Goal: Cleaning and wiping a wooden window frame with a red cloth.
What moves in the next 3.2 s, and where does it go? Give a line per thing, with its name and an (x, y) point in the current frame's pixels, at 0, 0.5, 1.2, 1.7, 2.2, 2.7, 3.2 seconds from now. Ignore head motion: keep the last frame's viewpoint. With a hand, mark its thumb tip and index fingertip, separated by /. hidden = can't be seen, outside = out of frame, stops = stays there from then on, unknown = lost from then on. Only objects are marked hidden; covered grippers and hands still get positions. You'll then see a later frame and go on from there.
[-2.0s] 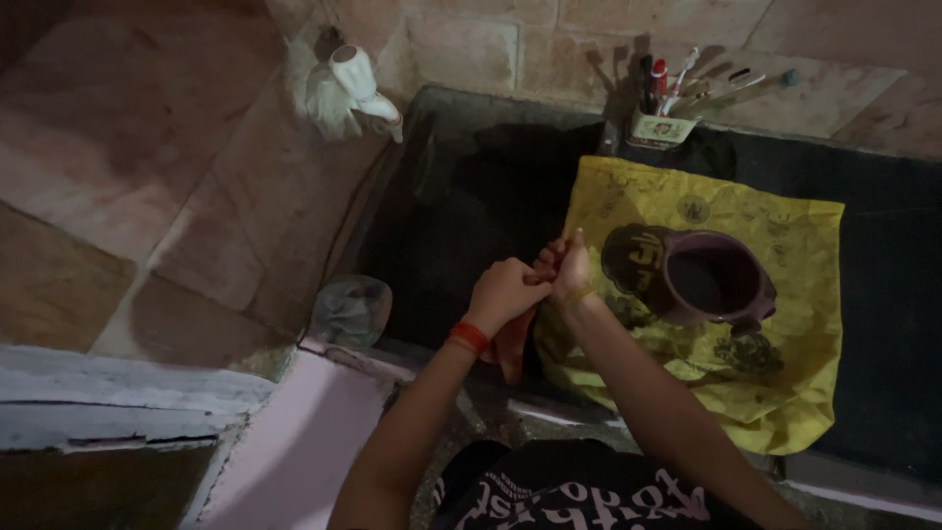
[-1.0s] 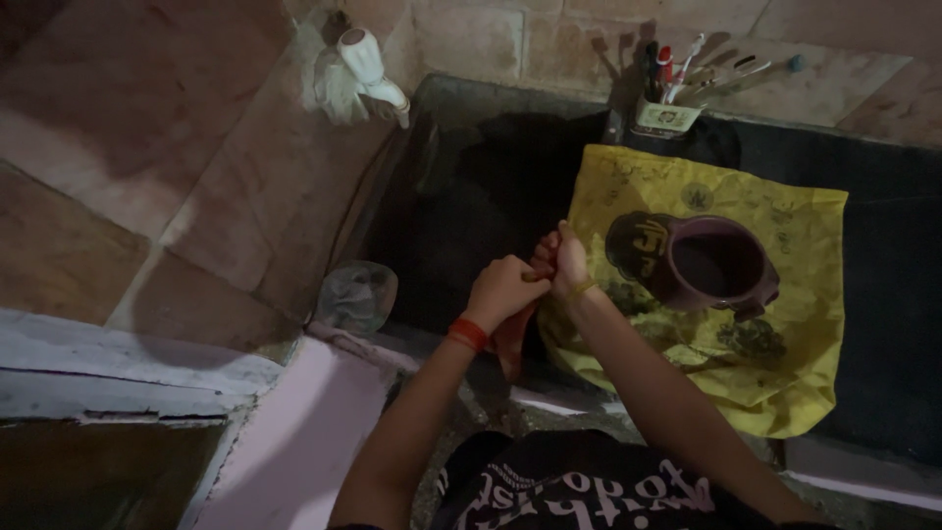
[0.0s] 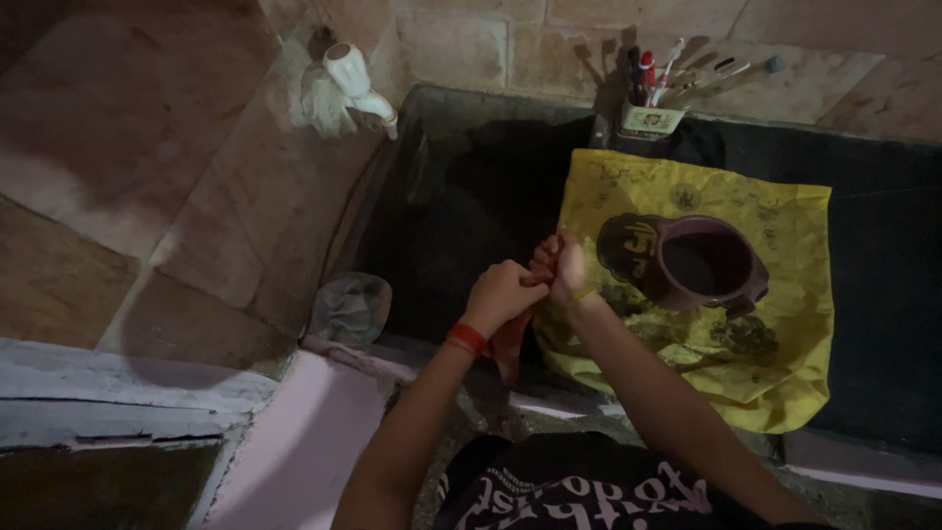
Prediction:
red patterned cloth: (511, 336) (512, 339) (513, 339) (534, 300) (574, 290) (607, 294) (574, 315)
left hand: (546, 290)/(530, 293) (547, 292)/(530, 297) (547, 292)/(533, 291) (541, 290)/(524, 261) (578, 266)/(571, 253) (640, 267)/(629, 232) (548, 266)/(555, 253)
right hand: (563, 223)/(555, 248) (563, 222)/(555, 250) (566, 221)/(554, 248) (553, 249)/(541, 223) (606, 273)/(601, 222) (663, 255)/(654, 240) (626, 270)/(614, 275)

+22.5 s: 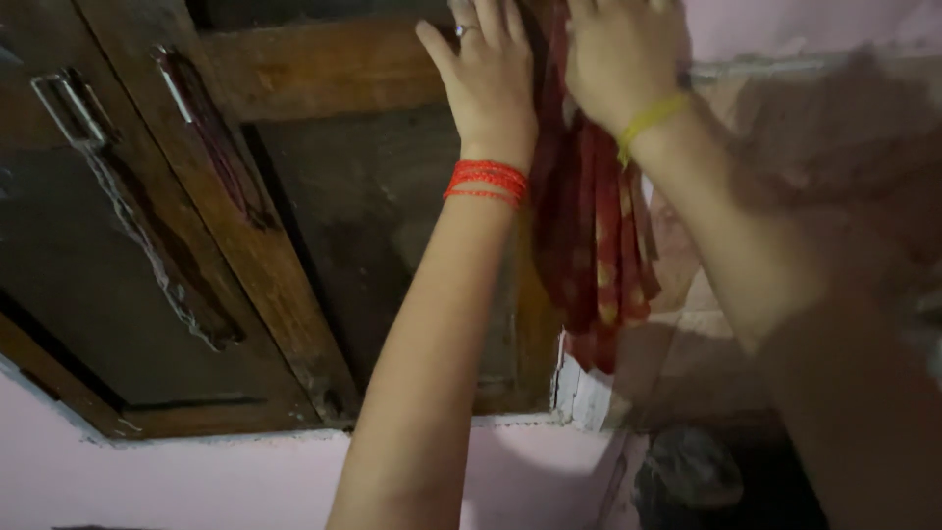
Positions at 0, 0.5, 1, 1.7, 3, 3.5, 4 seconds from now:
red patterned cloth: (595, 213) hidden hidden (561, 251) (495, 222) (566, 241) (542, 236)
left hand: (497, 59)/outside (500, 66)/outside (501, 86)/outside (530, 119)/(548, 118) (582, 138)/(588, 106) (590, 48)/(595, 36) (596, 44)/(598, 29)

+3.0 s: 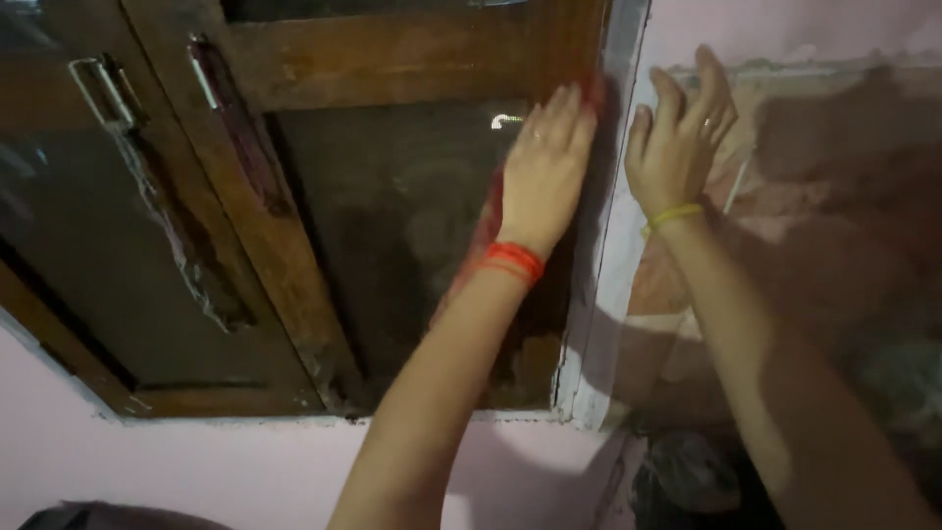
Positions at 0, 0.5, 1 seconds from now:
red patterned cloth: (487, 224) (559, 246) (533, 240)
left hand: (578, 142)/(585, 109) (589, 49)/(596, 38) (594, 46)/(598, 31)
right hand: (644, 111)/(659, 72) (647, 114)/(653, 85) (648, 121)/(638, 79)

